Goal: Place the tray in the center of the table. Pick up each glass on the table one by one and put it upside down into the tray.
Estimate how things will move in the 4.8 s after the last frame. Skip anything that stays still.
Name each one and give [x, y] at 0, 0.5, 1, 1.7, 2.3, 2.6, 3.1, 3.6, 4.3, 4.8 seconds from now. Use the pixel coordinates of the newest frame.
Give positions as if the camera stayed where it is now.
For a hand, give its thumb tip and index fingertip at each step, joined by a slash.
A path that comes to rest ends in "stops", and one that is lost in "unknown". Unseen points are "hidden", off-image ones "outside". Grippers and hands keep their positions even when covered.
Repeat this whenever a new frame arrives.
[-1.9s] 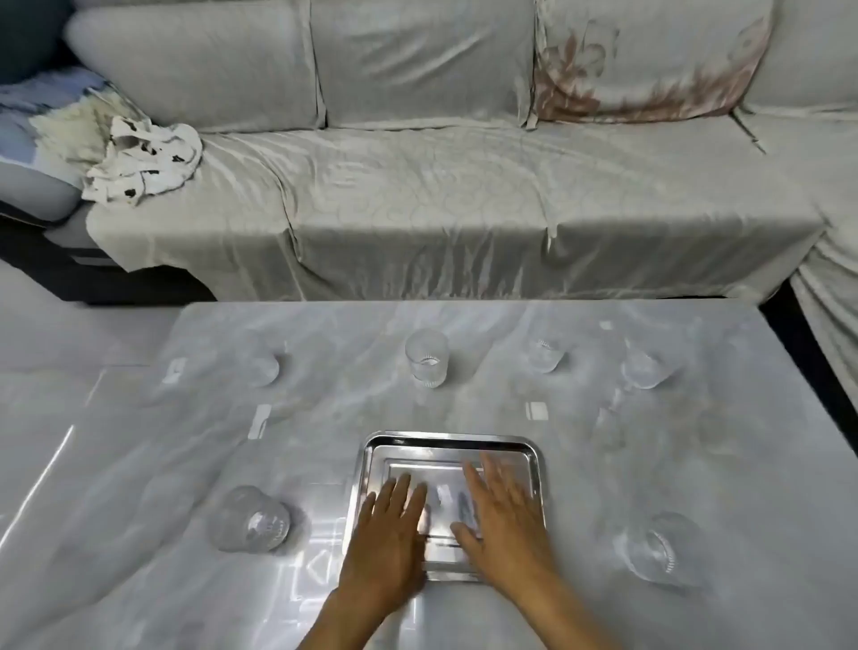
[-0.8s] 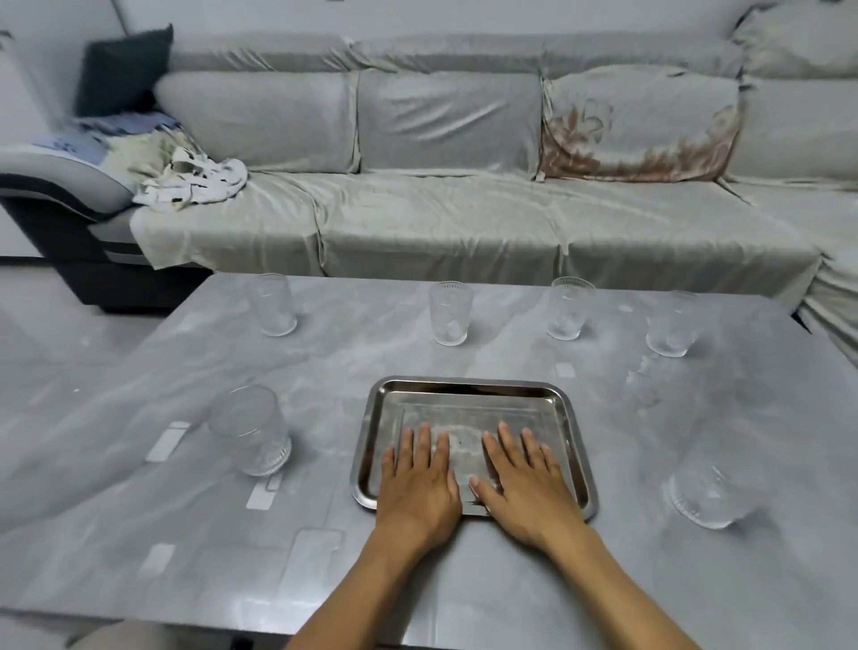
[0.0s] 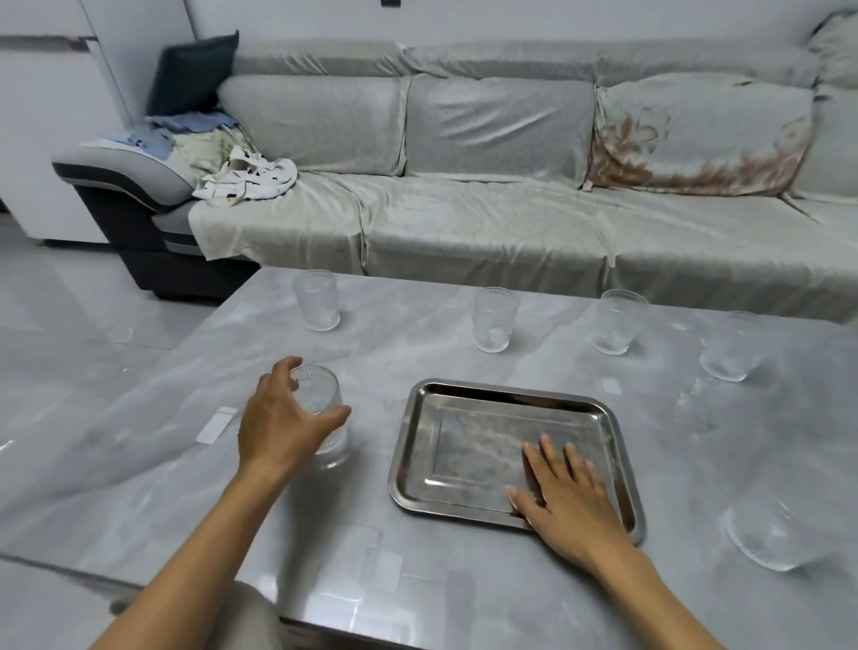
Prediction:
clear ribbed glass: [319, 413] [456, 391] [457, 401] [448, 394] stops
clear ribbed glass: [784, 520] [784, 520] [784, 520] [784, 520] [785, 513] [785, 509] [655, 489] [536, 405] [513, 405] [504, 401]
left hand: [354, 403]/[306, 356] [470, 418]/[447, 346] [414, 438]/[416, 419] [418, 435]/[416, 413] [447, 470]/[452, 439] [475, 467]/[485, 440] [602, 534]/[598, 450] [565, 450]/[533, 348] [434, 422]/[443, 385] [444, 427]/[447, 383]
right hand: [514, 483]/[530, 437] [475, 375]/[449, 387] [432, 411]/[468, 361] [426, 437]/[496, 365] [737, 503]/[850, 459] [744, 507]/[847, 478] [630, 488]/[720, 412] [564, 400]/[503, 409] [490, 419]/[528, 366] [481, 421]/[520, 364]

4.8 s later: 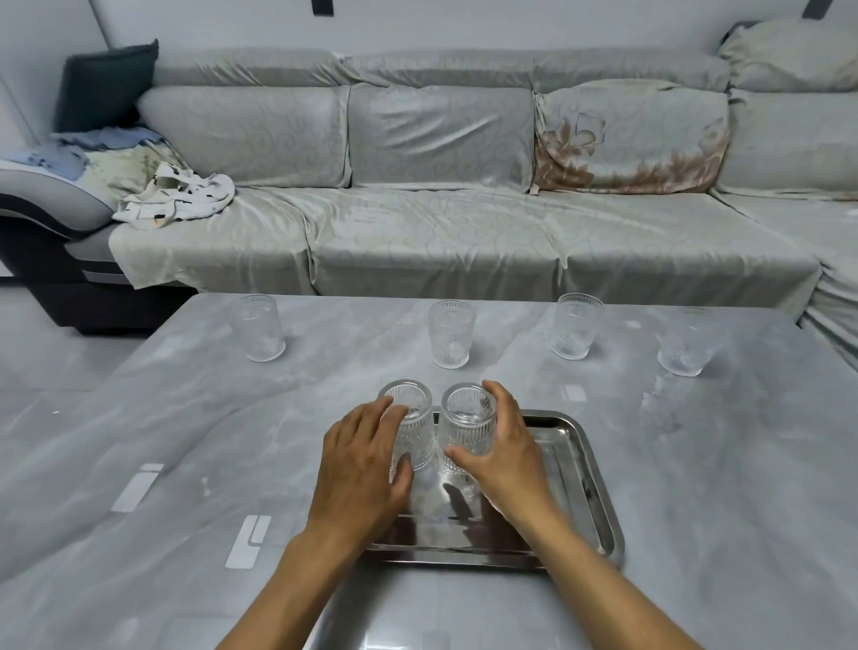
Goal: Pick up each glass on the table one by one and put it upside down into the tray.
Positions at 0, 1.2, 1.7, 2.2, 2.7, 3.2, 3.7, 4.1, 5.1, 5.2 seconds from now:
clear ribbed glass: [452, 334] [463, 335] [489, 325] [551, 376] [534, 436] stops
clear ribbed glass: [576, 326] [576, 326] [576, 326] [576, 326] [576, 326] [576, 326] [576, 326] [578, 325] [469, 354] [445, 372]
left hand: [404, 464]/[403, 414] [453, 428]/[453, 385] [537, 343]/[489, 284] [534, 431]/[514, 348] [466, 449]/[463, 406] [457, 454]/[453, 410] [537, 444]/[535, 408] [534, 431]/[546, 415] [465, 388]/[453, 371] [426, 395]/[416, 378]
right hand: [444, 451]/[481, 384] [490, 347]/[484, 347] [560, 331]/[531, 326] [595, 358]/[558, 367] [513, 451]/[532, 400] [504, 451]/[533, 392] [587, 371]/[594, 353] [584, 355]/[572, 343] [531, 433]/[522, 390] [504, 449]/[495, 415]

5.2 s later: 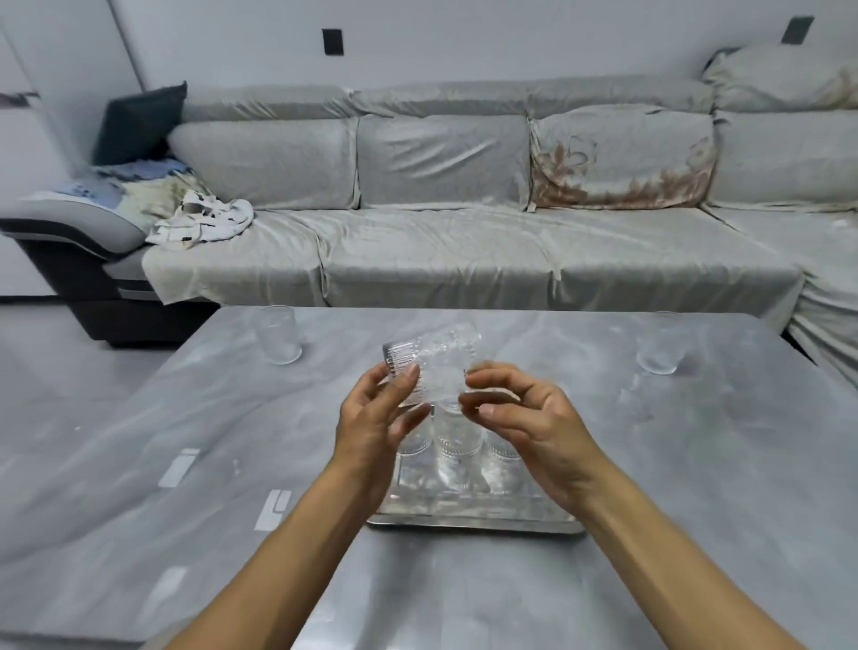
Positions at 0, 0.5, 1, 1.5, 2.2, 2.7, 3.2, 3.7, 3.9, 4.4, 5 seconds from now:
clear ribbed glass: [434, 362] [399, 461] stops
clear ribbed glass: [662, 343] [662, 343] [662, 343] [662, 343] [677, 341] [645, 340] [469, 356] [473, 427] [472, 458] [462, 462] [459, 466]
left hand: [416, 375]/[410, 365] [418, 477]/[394, 417] [416, 472]/[390, 415] [416, 457]/[388, 404] [528, 364]/[518, 337] [500, 359]/[507, 347] [465, 373]/[429, 333] [483, 446]/[458, 378] [404, 445]/[404, 396] [406, 475]/[399, 417] [326, 375]/[313, 349]
right hand: [477, 417]/[469, 389] [475, 420]/[461, 400] [471, 435]/[458, 417] [469, 431]/[459, 414] [665, 368]/[672, 359] [621, 369]/[636, 354] [524, 380]/[499, 373] [444, 469]/[477, 399] [447, 487]/[485, 424] [437, 489]/[480, 427] [384, 419]/[408, 383]

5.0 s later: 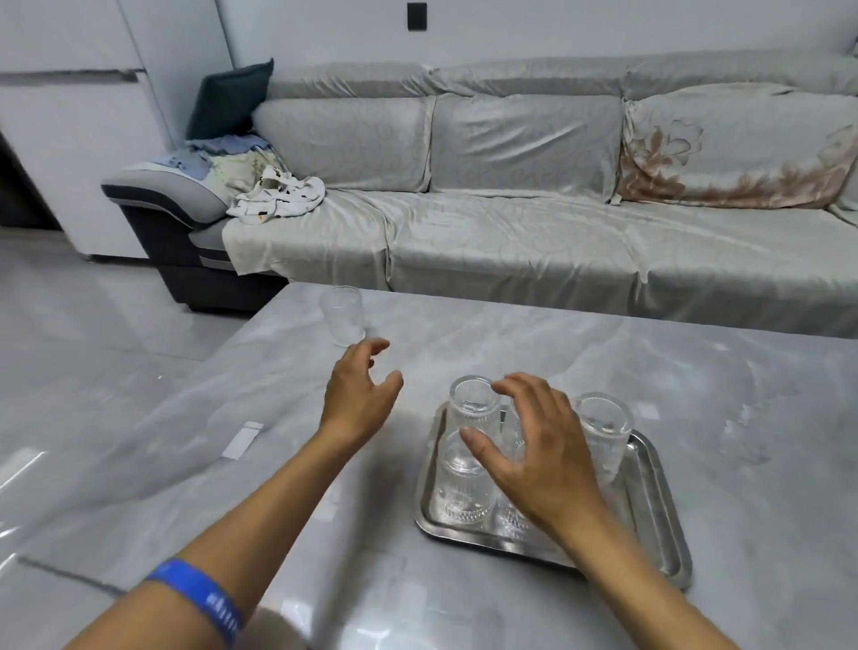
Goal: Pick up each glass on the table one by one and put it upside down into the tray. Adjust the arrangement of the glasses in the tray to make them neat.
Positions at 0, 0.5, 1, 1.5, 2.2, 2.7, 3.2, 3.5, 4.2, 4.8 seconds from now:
clear ribbed glass: [343, 315] [347, 314] [382, 297] [601, 374] [617, 493] [609, 500] stops
left hand: [393, 367]/[381, 337] [354, 344]/[348, 301] [376, 302]/[375, 301] [588, 406]/[590, 407] [487, 494]/[463, 415] [482, 506]/[454, 425] [485, 510]/[459, 427] [416, 397]/[417, 391] [491, 406]/[480, 369] [542, 448]/[537, 407]
right hand: [459, 427]/[486, 388] [423, 428]/[442, 374] [461, 365]/[468, 357] [619, 361]/[582, 382] [585, 510]/[621, 452] [573, 520]/[627, 456] [568, 522]/[620, 451] [683, 437]/[660, 427] [623, 416]/[629, 395] [549, 443]/[553, 404]

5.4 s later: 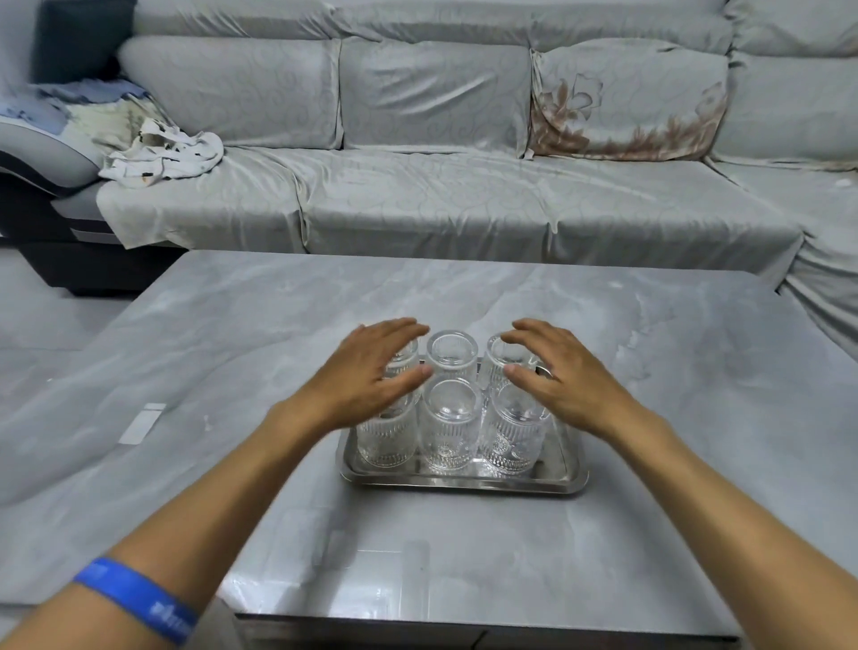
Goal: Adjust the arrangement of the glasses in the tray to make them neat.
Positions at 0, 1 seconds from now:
left hand: [424, 370]/[422, 326] [374, 377]/[372, 349]
right hand: [507, 370]/[504, 337] [529, 378]/[534, 353]

